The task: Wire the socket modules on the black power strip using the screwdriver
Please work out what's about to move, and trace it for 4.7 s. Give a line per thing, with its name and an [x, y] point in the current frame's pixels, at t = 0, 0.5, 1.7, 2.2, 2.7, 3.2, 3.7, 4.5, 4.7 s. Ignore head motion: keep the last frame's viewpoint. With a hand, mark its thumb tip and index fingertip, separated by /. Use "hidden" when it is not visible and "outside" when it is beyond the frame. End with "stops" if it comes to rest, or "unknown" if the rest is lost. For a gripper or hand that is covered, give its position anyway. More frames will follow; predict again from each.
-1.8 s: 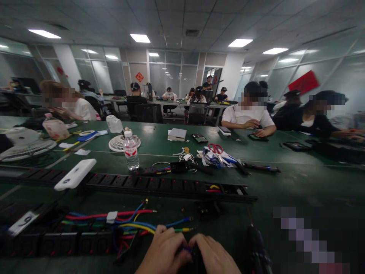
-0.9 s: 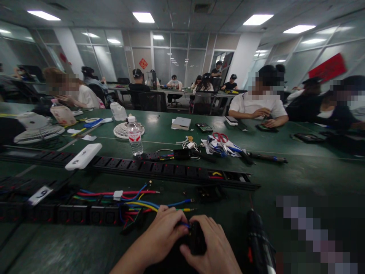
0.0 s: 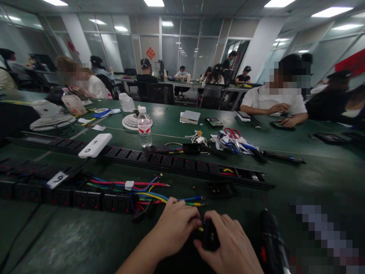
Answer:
black socket module: [210, 234] [216, 231] [220, 234] [216, 236] [213, 240] [228, 243] [228, 243] [222, 239] [218, 237]
blue and yellow wire pair: [198, 226] [200, 220] [202, 219] [201, 219] [201, 222] stops
left hand: [199, 219]/[198, 226] [198, 213]/[197, 219] [199, 214]/[197, 218] [201, 216]/[198, 218] [200, 218]/[198, 221] stops
right hand: [204, 238]/[206, 222] [205, 234]/[215, 220] [205, 236]/[212, 211] [217, 228]/[214, 226] [214, 221]/[210, 225] [244, 221]/[235, 221] [229, 224]/[228, 214] [223, 250]/[217, 226] [217, 246]/[214, 223]

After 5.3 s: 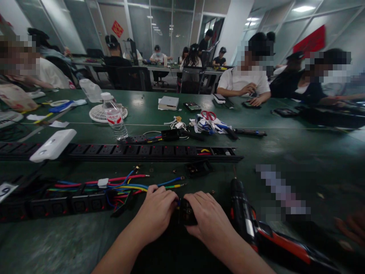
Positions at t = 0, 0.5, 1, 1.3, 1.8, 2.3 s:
blue and yellow wire pair: [177, 204] [175, 202] [175, 201] [176, 202] [174, 202] [185, 200]
left hand: [173, 201]/[179, 205] [172, 202]/[179, 200] [171, 200]/[180, 197] [172, 201]/[180, 199] [172, 204]/[180, 198] [185, 197]/[190, 193]
right hand: [192, 221]/[184, 203] [191, 222]/[190, 197] [193, 224]/[188, 199] [191, 223]/[190, 198] [194, 234]/[199, 193] [273, 243]/[258, 205]

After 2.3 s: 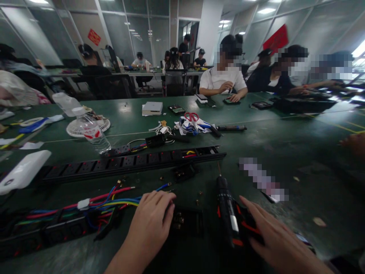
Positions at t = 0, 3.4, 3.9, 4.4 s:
black and orange cordless screwdriver: [237, 221] hidden hidden [230, 218]
blue and yellow wire pair: [171, 208] [157, 213] [157, 213] hidden
left hand: [170, 205]/[175, 199] [156, 196]/[161, 197] [154, 195]/[159, 191] [163, 211]/[164, 214]

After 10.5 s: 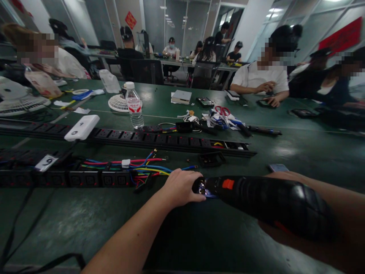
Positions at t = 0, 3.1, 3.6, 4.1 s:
right hand: [268, 214]/[264, 212] [250, 227]/[245, 209] [249, 220]/[250, 212] [244, 217]/[234, 204]

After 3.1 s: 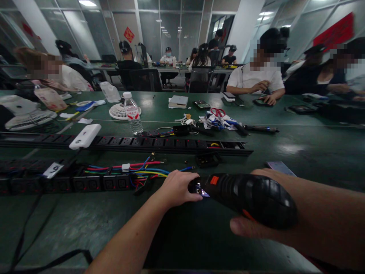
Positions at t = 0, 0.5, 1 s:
black and orange cordless screwdriver: [251, 198] [250, 191] [247, 190]
right hand: [234, 216]/[233, 202] [231, 209]/[235, 203] [227, 207]/[222, 197]

